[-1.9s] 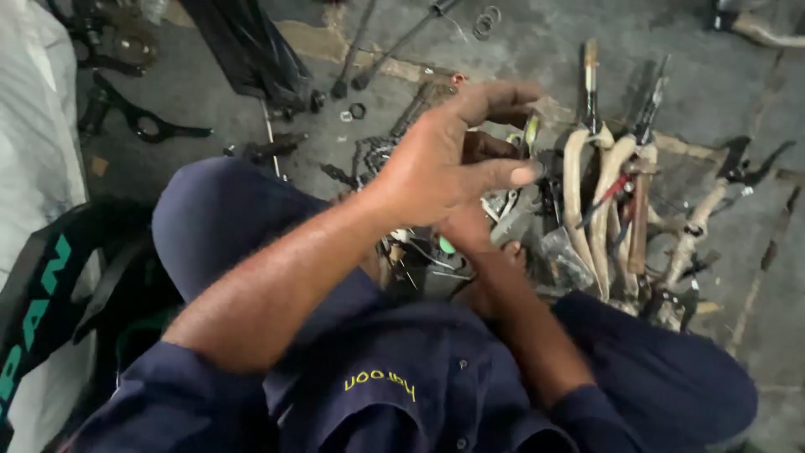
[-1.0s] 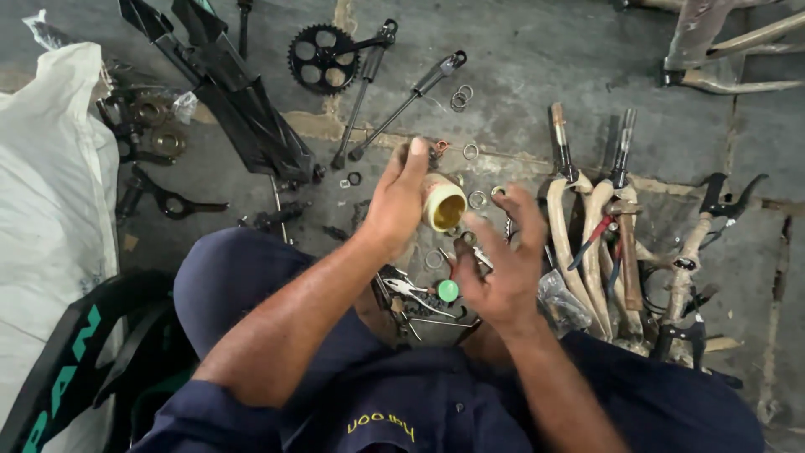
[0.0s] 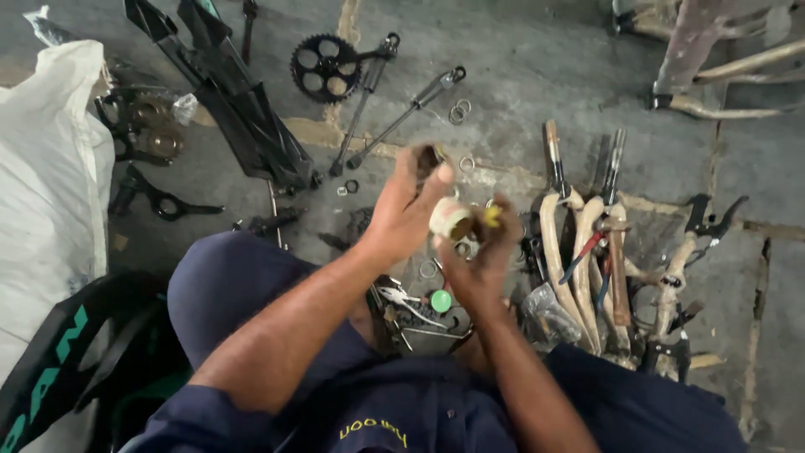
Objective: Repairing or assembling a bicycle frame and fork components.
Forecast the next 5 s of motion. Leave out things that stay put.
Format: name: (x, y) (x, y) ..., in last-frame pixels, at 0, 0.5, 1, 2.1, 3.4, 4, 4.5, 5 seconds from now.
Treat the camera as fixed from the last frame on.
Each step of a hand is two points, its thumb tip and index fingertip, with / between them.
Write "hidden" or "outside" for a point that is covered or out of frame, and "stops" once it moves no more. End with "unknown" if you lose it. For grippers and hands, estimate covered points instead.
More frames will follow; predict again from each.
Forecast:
small open grease jar: (450, 219) (419, 279) stops
black metal bearing cup: (434, 157) (475, 215) (475, 242) (480, 241) (486, 236) (491, 233) stops
left hand: (447, 170)/(440, 149) (476, 233)/(480, 181) (484, 245)/(489, 200) (477, 252)/(492, 200) (479, 247)/(489, 209) (482, 249)/(492, 209) stops
right hand: (439, 242)/(498, 202) (420, 255)/(438, 228) (511, 234)/(514, 223) (498, 271)/(554, 225) (484, 270)/(530, 226) (490, 268)/(533, 225) (490, 272)/(531, 222) (490, 269)/(532, 230)

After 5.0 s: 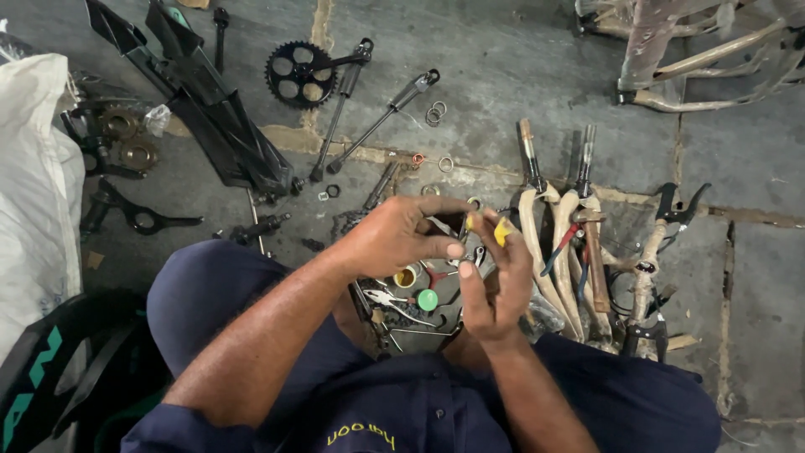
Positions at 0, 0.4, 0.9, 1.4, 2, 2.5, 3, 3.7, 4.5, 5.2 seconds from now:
black metal bearing cup: (463, 229) (462, 231) (473, 228) (465, 230) (450, 183) (450, 183) hidden hidden hidden hidden
black metal bearing cup: hidden hidden hidden hidden hidden hidden (448, 207) (450, 222) (444, 224) (454, 233)
left hand: (459, 251)/(471, 208) (461, 250)/(471, 209) (458, 252)/(464, 183) (424, 202)/(412, 170) (406, 196)/(399, 173) (403, 182)/(397, 163) (438, 215)/(435, 202) (447, 243)/(457, 197) (448, 250)/(452, 205) (445, 240)/(465, 207)
right hand: (471, 265)/(508, 225) (469, 264)/(510, 222) (447, 271)/(543, 229) (458, 244)/(506, 209) (419, 225)/(439, 193) (394, 209)/(419, 176) (450, 206)/(529, 156) (459, 306)/(531, 236) (462, 288)/(530, 233) (461, 307)/(532, 241)

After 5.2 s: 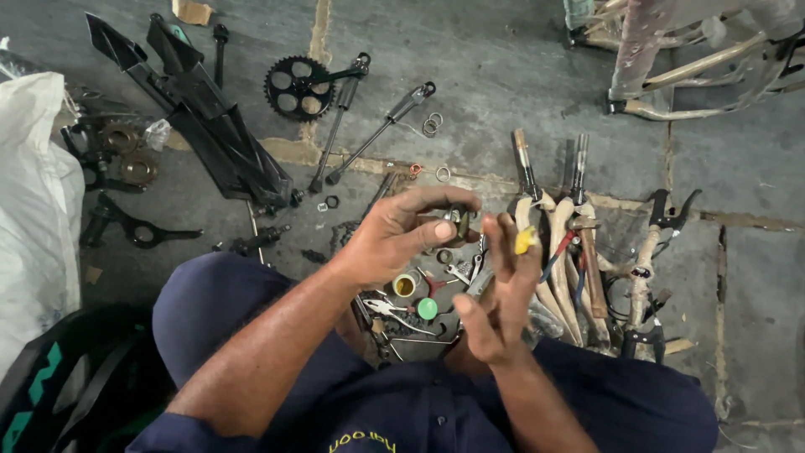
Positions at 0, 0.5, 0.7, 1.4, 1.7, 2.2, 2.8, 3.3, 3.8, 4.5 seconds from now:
black metal bearing cup: (458, 223) (455, 221) (457, 218) (462, 231) (461, 242) (456, 213) (465, 228) (463, 232) (464, 226) (466, 225)
left hand: (449, 230)/(468, 198) (452, 240)/(465, 195) (451, 237)/(462, 194) (460, 255)/(473, 211) (453, 260)/(475, 230) (456, 238)/(464, 187) (461, 253)/(471, 203) (455, 238)/(476, 209) (458, 248)/(473, 200) (455, 242)/(468, 209)
right hand: (466, 295)/(532, 229) (454, 283)/(502, 221) (455, 296)/(503, 245) (484, 247)/(484, 221) (489, 261)/(478, 240) (476, 281)/(495, 226) (467, 267)/(477, 230) (474, 279)/(524, 226) (477, 301)/(525, 234) (460, 289)/(512, 240)

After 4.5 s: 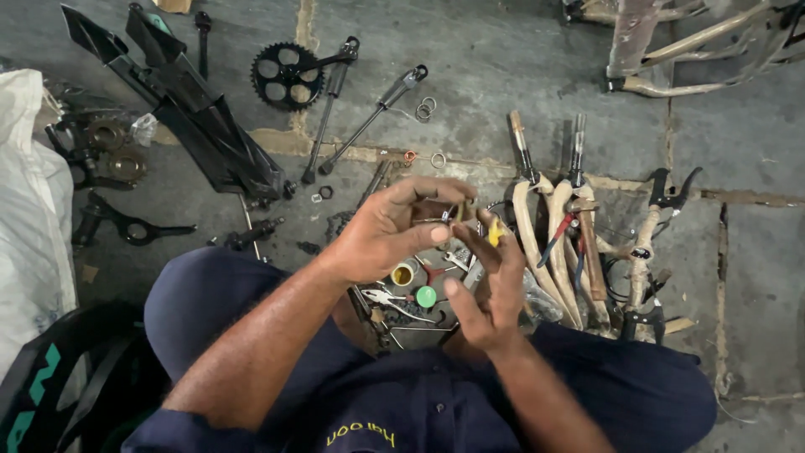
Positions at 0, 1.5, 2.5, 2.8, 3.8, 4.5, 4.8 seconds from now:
black metal bearing cup: (455, 216) (454, 224) (454, 225) (454, 221) (454, 182) stops
left hand: (445, 234)/(457, 199) (442, 244)/(456, 203) (439, 239)/(431, 156) (400, 172)/(385, 146) (344, 136)/(339, 129) (298, 119)/(290, 107) (359, 144)/(337, 127)
right hand: (452, 281)/(504, 229) (465, 295)/(516, 228) (433, 252)/(509, 190) (437, 228)/(477, 179) (440, 189)/(467, 151) (487, 210)/(519, 167) (617, 236)/(707, 199)

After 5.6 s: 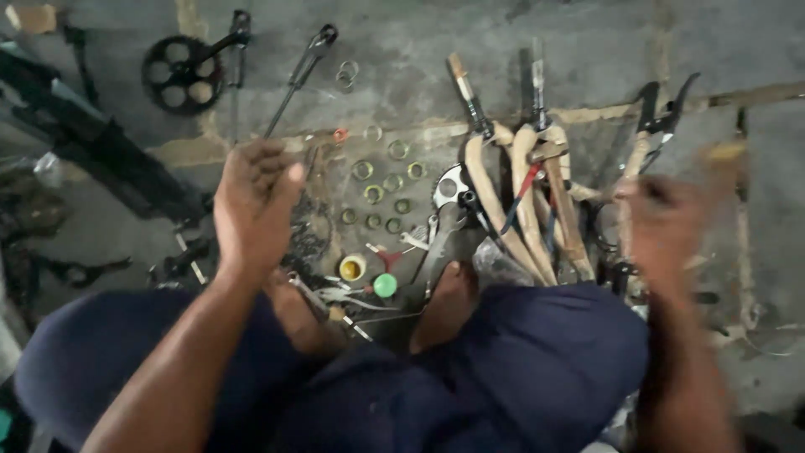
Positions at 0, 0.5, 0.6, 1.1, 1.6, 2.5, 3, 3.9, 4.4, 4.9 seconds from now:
beige wrapped bicycle fork: (485, 154) (474, 141) (476, 140) (510, 160) (598, 161) (554, 235) (513, 171) stops
left hand: (299, 172)/(278, 147) (291, 174)/(263, 151) (288, 167)/(263, 146) (315, 204)/(288, 173) (348, 142)/(327, 108) outside outside outside outside outside
right hand: (628, 193)/(642, 187) (456, 173)/(482, 129) (456, 172)/(483, 127) (515, 181)/(594, 127) (617, 188)/(730, 118) (597, 271)/(659, 258) (678, 260)/(789, 263) outside outside outside

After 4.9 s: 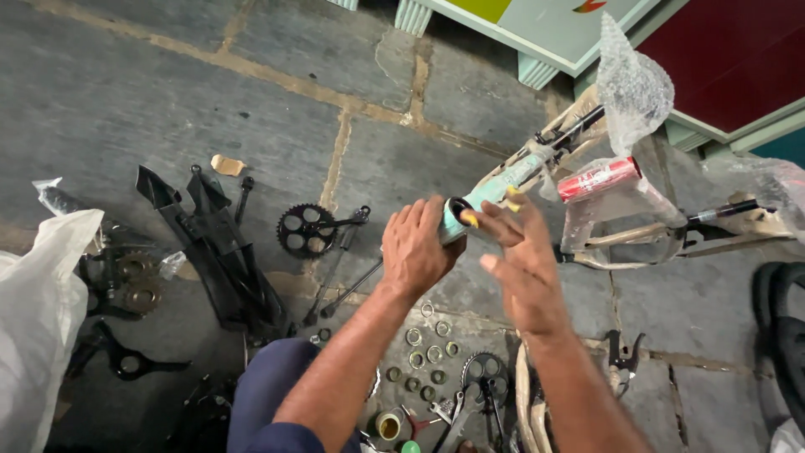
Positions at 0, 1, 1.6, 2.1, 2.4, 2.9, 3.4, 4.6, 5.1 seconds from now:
mint green bicycle frame: (508, 181) (515, 179) (514, 181) (511, 181) (512, 181) (512, 182) (513, 179) (511, 180) (514, 162)
left hand: (460, 233)/(444, 204) (475, 238)/(456, 217) (480, 250)/(459, 212) (475, 247)/(458, 213) (474, 242)/(457, 214) (474, 243)/(458, 212) (475, 239)/(459, 212) (471, 237)/(457, 212) (458, 189)/(438, 147)
right hand: (479, 263)/(503, 190) (491, 261)/(512, 201) (459, 269)/(488, 203) (465, 288)/(491, 203) (468, 291)/(493, 209) (486, 279)/(519, 203) (541, 269)/(547, 201) (495, 258)/(503, 202) (505, 393)/(552, 334)

